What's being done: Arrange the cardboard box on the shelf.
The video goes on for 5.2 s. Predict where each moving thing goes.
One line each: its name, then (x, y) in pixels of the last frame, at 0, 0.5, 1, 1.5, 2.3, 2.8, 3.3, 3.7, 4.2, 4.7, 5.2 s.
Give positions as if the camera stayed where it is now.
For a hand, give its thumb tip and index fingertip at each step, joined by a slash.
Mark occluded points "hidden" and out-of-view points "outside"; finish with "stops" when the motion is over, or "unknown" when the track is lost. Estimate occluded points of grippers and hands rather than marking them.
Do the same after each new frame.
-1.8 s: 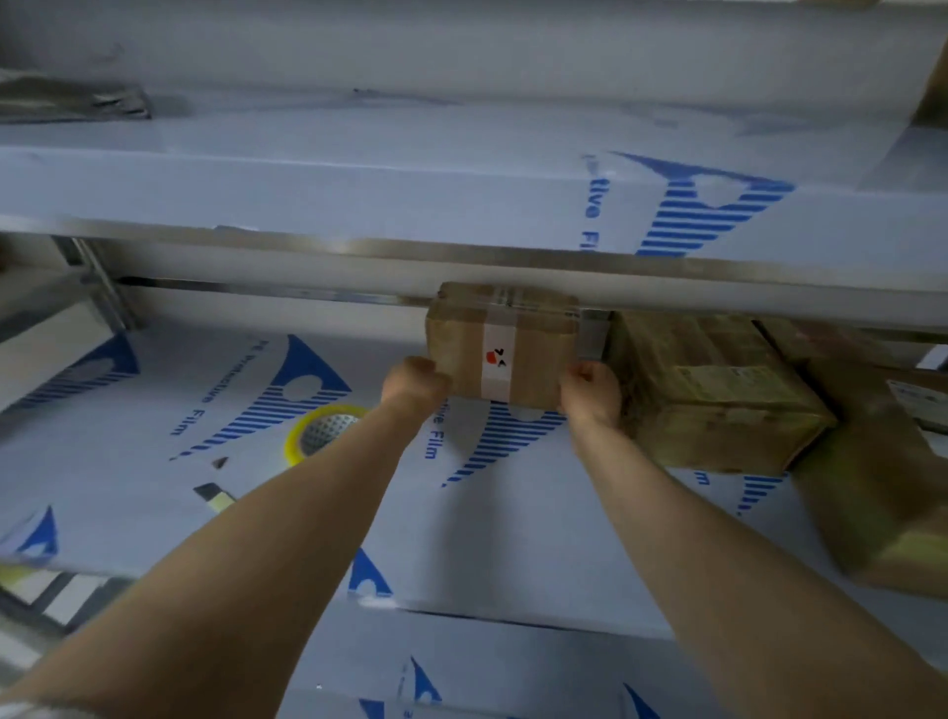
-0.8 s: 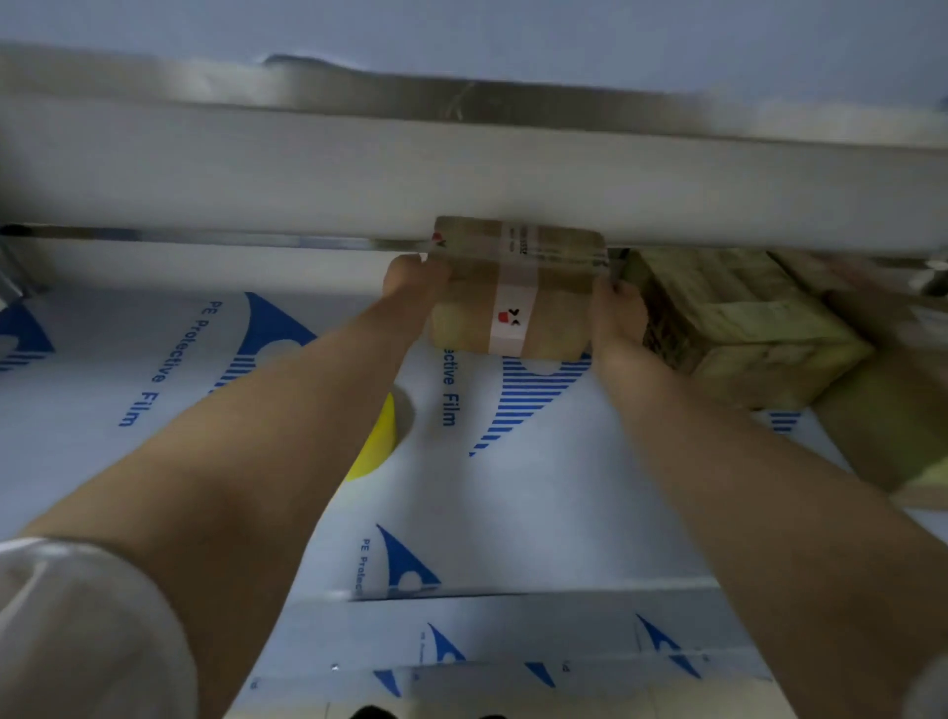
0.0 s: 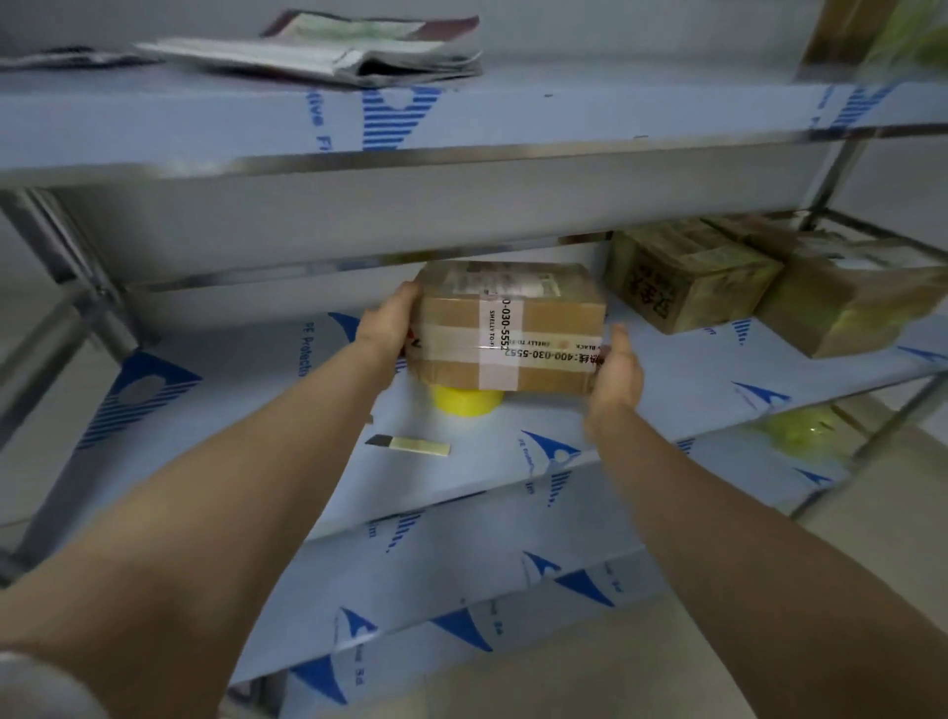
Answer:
small cardboard box with white printed tape: (508, 326) (417, 385) (408, 501) (351, 557) (260, 529) (141, 622) (173, 603) (164, 626) (326, 557) (287, 594) (309, 580)
left hand: (425, 277)/(415, 313) (263, 404)/(295, 389) (315, 542)/(335, 454) (209, 605)/(258, 539) (105, 493)/(201, 535) outside/(198, 543) outside/(141, 434) outside/(125, 483) (28, 662)/(213, 590) (155, 527)/(244, 557) (195, 536)/(232, 529)
right hand: (610, 326)/(583, 348) (526, 384)/(506, 387) (517, 505)/(469, 520) (512, 506)/(445, 519) (343, 470)/(395, 424) (271, 488)/(296, 431) (206, 521)/(207, 477) (228, 521)/(221, 497) (415, 477)/(409, 474) (435, 466)/(355, 508) (412, 516)/(383, 542)

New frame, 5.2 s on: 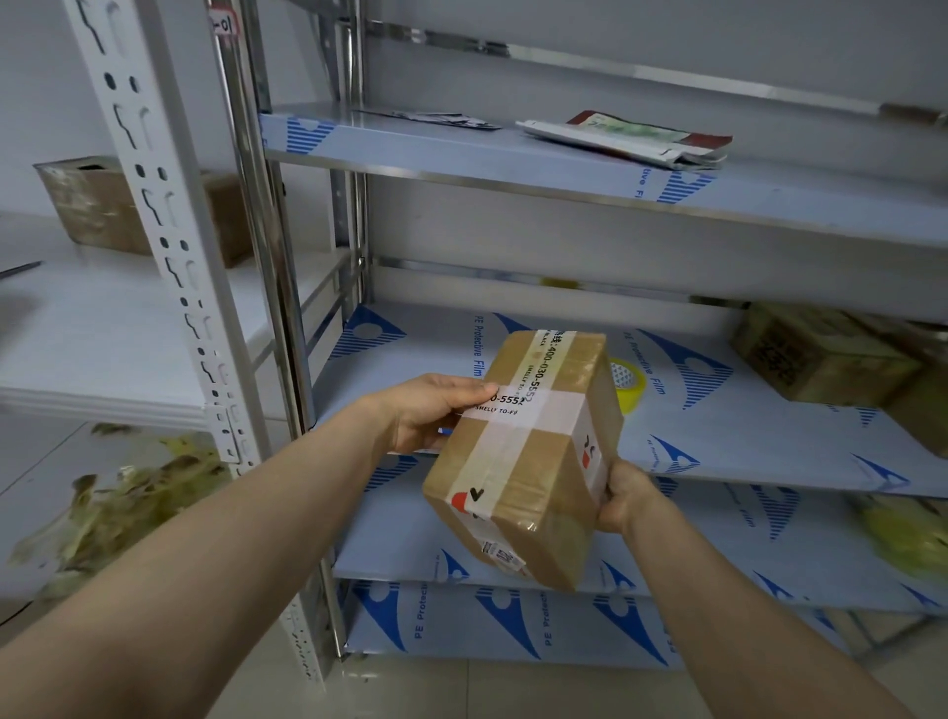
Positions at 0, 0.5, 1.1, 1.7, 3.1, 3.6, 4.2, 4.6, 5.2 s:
small cardboard box with white printed tape: (527, 457) (518, 446) (477, 395) (503, 392) (471, 382) (458, 365) (469, 360) (478, 361) (481, 359)
left hand: (499, 393)/(505, 402) (476, 375)/(477, 366) (413, 378)/(431, 400) (365, 358)/(381, 368) (413, 342)/(419, 357) (415, 362)/(426, 354) (443, 361)/(432, 356) (432, 353)/(426, 357) (436, 355)/(438, 356)
right hand: (586, 448)/(567, 456) (610, 413)/(592, 420) (501, 449)/(529, 375) (504, 445)/(523, 322) (497, 361)/(491, 342) (474, 354)/(493, 340) (474, 352)/(480, 346) stops

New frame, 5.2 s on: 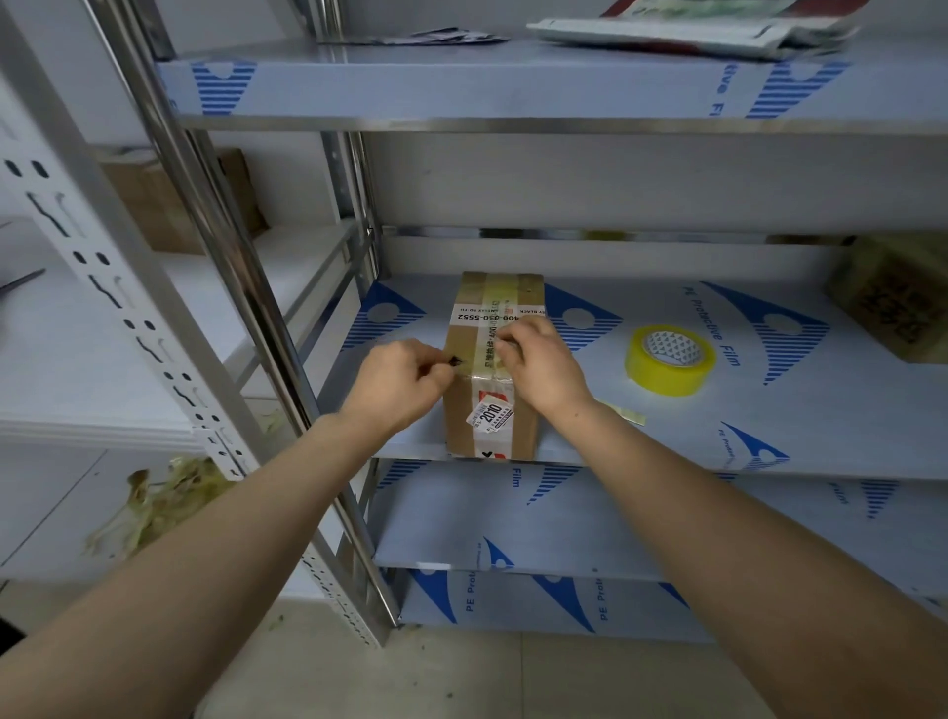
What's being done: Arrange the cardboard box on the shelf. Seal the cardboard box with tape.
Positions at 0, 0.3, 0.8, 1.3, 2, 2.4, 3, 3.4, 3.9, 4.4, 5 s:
small cardboard box with white printed tape: (495, 365) (495, 363) (493, 362) (493, 362) (516, 347) stops
yellow tape roll: (670, 359) (670, 359) (670, 359) (670, 359) (668, 358) (666, 357) (674, 353) (674, 363) (628, 310) (635, 351) (621, 360)
left hand: (444, 355)/(448, 353) (482, 384)/(449, 374) (453, 368)/(461, 354) (478, 370)/(469, 360) (598, 341)/(595, 322) (604, 347)/(606, 320) (665, 325)/(649, 307) (653, 285)/(641, 299) (554, 249)/(547, 277) (448, 283)/(438, 296) (430, 332)/(428, 346)
right hand: (498, 338)/(498, 331) (503, 338)/(499, 333) (503, 337)/(500, 333) (505, 334)/(497, 332) (681, 386)/(683, 344) (670, 381)/(669, 354) (685, 377)/(679, 354) (683, 337)/(677, 348) (650, 263)/(635, 287) (589, 289)/(619, 320) (558, 325)/(601, 331)

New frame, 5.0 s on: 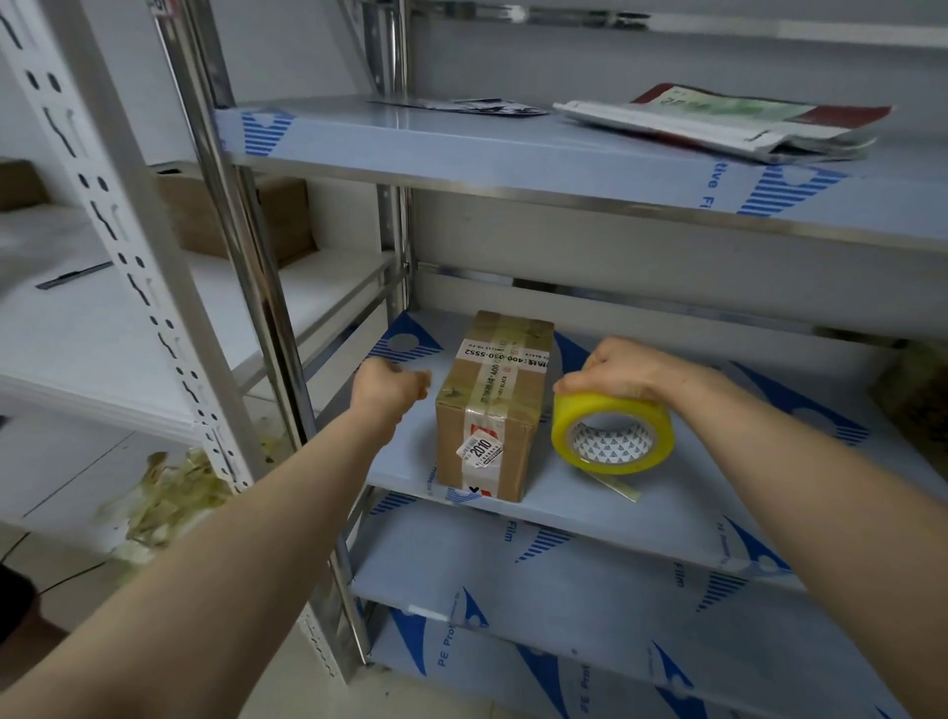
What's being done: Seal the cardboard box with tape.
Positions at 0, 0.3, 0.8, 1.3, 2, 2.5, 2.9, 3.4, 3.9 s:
small cardboard box with white printed tape: (495, 405) (495, 405) (495, 405) (501, 400) (500, 391) (468, 434) (463, 406) (471, 410) (466, 399)
yellow tape roll: (612, 430) (602, 446) (591, 448) (580, 455) (536, 468) (437, 374) (391, 334) (400, 349) (465, 477)
left hand: (428, 370)/(422, 384) (431, 382)/(430, 402) (416, 359)/(426, 378) (444, 367)/(454, 399) (516, 402)/(467, 353) (434, 367)/(433, 391) (430, 439)/(397, 378) (447, 457)/(400, 357) (442, 456)/(388, 355)
right hand: (550, 384)/(591, 397) (545, 401)/(586, 419) (536, 402)/(565, 422) (532, 403)/(561, 427) (526, 426)/(528, 435) (435, 358)/(440, 359) (401, 290)/(403, 322) (406, 289)/(413, 333) (447, 407)/(462, 419)

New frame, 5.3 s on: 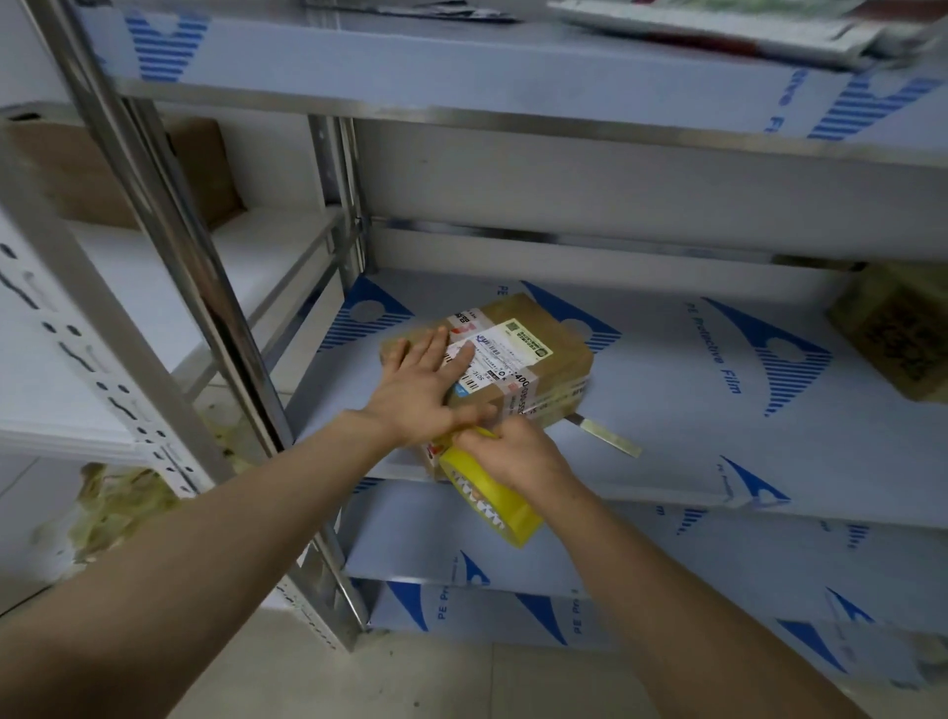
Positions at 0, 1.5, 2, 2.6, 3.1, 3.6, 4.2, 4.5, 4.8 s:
small cardboard box with white printed tape: (492, 375) (477, 385) (472, 361) (480, 357) (485, 360) (484, 356) (470, 414) (483, 398) (491, 397)
yellow tape roll: (489, 489) (418, 319) (504, 454) (489, 447) (484, 448) (478, 449) (481, 376) (423, 336) (417, 341)
left hand: (497, 410)/(473, 343) (447, 416)/(374, 336) (446, 412)/(401, 340) (434, 283)/(395, 278) (406, 321)/(395, 315) (487, 373)/(442, 292) (454, 333)/(445, 355) (384, 346)/(411, 351) (374, 352)/(399, 360)
right hand: (454, 427)/(465, 421) (396, 230)/(416, 282) (477, 395)/(488, 439) (457, 395)/(486, 419) (449, 397)/(464, 431) (453, 397)/(457, 424) (471, 360)/(461, 358) (408, 269)/(415, 308) (414, 295)/(417, 327)

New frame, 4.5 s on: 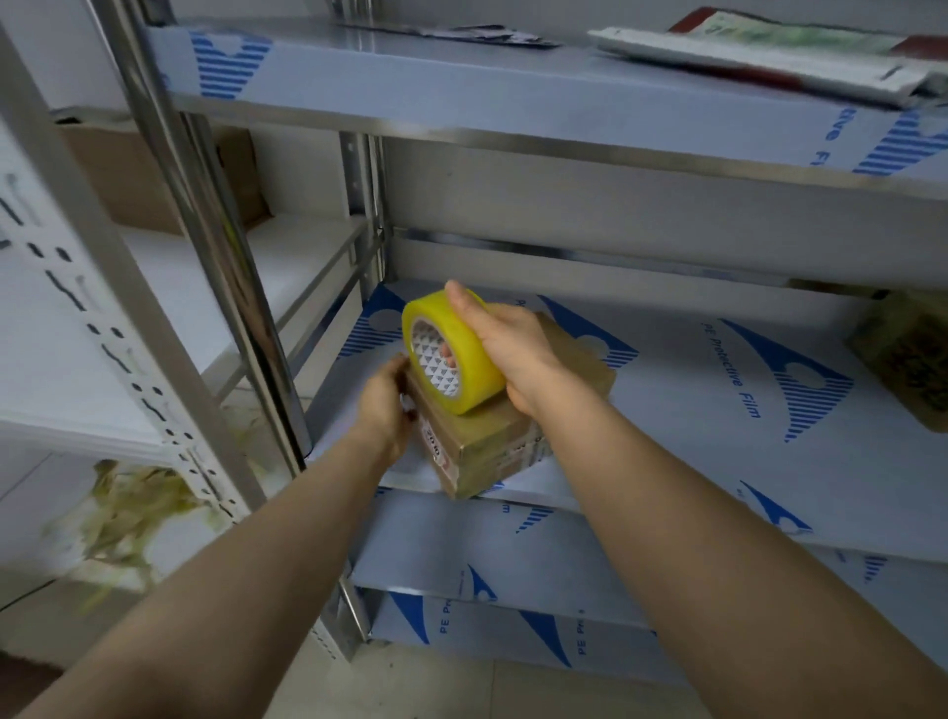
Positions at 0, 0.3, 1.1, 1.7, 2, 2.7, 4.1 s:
small cardboard box with white printed tape: (504, 412) (511, 412) (509, 401) (513, 398) (512, 397) (516, 395) (502, 387)
yellow tape roll: (452, 350) (446, 354) (510, 514) (503, 527) (505, 528) (503, 532) (496, 531)
left hand: (407, 357)/(434, 362) (397, 362)/(421, 371) (397, 362)/(417, 369) (469, 333)/(428, 340) (428, 312)/(426, 357) (487, 443)/(477, 352) (420, 329)/(420, 335)
right hand: (441, 283)/(444, 322) (446, 309)/(447, 340) (487, 462)/(498, 516) (489, 468)/(517, 514) (486, 466)/(514, 508) (474, 469)/(483, 497) (480, 469)/(482, 530)

